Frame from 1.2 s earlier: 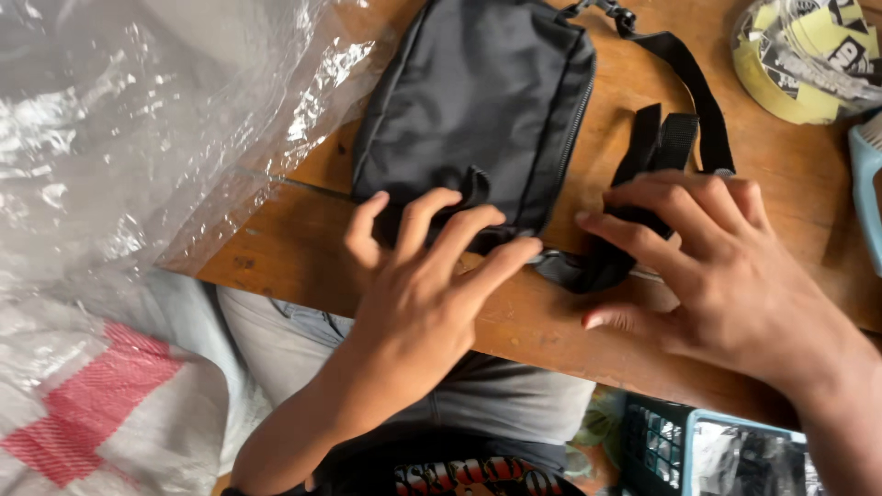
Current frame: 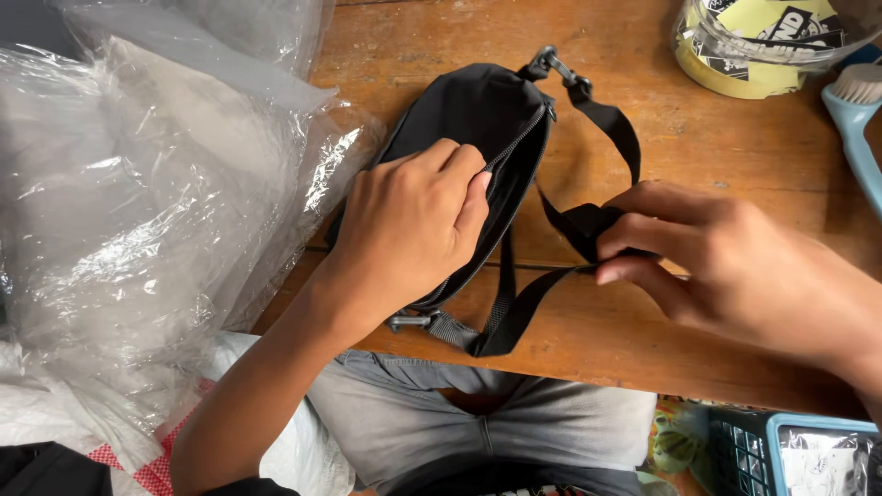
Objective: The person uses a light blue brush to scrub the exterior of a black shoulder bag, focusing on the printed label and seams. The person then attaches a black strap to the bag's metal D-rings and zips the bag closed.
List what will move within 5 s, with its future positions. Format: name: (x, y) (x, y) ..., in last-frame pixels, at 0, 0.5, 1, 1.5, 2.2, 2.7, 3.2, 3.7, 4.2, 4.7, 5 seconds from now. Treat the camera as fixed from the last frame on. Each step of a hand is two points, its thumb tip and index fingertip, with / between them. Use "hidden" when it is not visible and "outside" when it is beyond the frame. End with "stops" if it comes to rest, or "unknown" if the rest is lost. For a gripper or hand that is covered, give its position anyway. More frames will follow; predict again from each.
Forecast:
black shoulder bag: (455, 172) (537, 203) (544, 202) (528, 179) (521, 170) (547, 181) (512, 167) (493, 164) (468, 135) (465, 137) (469, 145)
black strap with clips: (590, 231) (556, 265) (536, 334) (495, 301) (482, 262) (478, 289) hidden hidden hidden hidden hidden
left hand: (479, 176)/(460, 193) (522, 199)/(513, 216) (571, 250)/(554, 261) (491, 209)/(510, 213) (504, 161)/(507, 166) (554, 196)/(548, 204) (469, 142)/(484, 139) (458, 107)/(460, 124) (533, 257)/(497, 173) (413, 194)/(443, 185) (386, 194)/(415, 168)
right hand: (608, 275)/(608, 259) (552, 305)/(565, 288) (563, 276)/(557, 294) (534, 230)/(526, 241) (505, 237)/(521, 242) (514, 259)/(531, 262) (552, 206)/(583, 154) (568, 148)/(578, 128) (561, 188)/(573, 187) (533, 207)/(538, 199) (512, 211)/(534, 220)

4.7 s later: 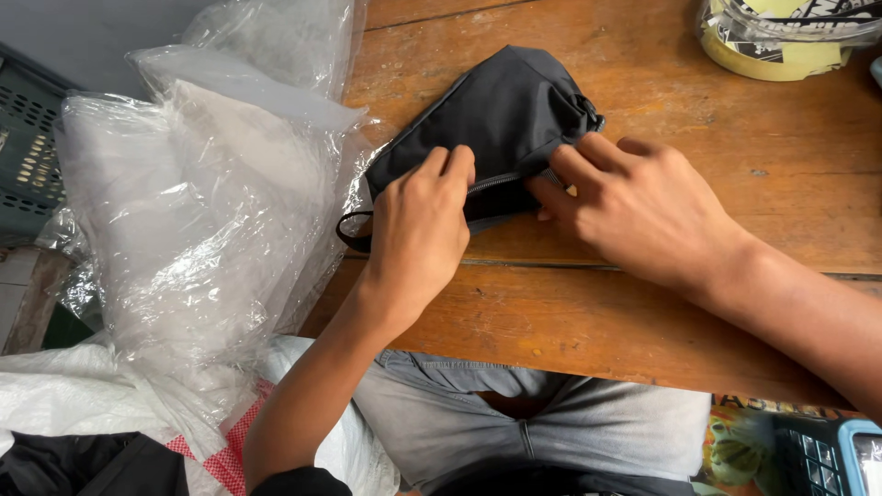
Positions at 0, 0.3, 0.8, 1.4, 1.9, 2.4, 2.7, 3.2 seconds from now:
black shoulder bag: (482, 141) (487, 148) (488, 146) (489, 143) (498, 141) (497, 140) (497, 140) (526, 139)
left hand: (437, 198)/(464, 187) (413, 200)/(437, 174) (524, 196)/(515, 168) (539, 166)/(534, 170) (490, 219)/(518, 164) (458, 180)/(477, 148) (492, 195)/(499, 150) (458, 235)/(439, 144)
right hand: (554, 203)/(558, 195) (532, 208)/(555, 217) (608, 204)/(559, 157) (579, 205)/(571, 158) (596, 168)/(606, 143) (618, 186)/(584, 125) (575, 209)/(589, 128) (621, 152)/(631, 113)

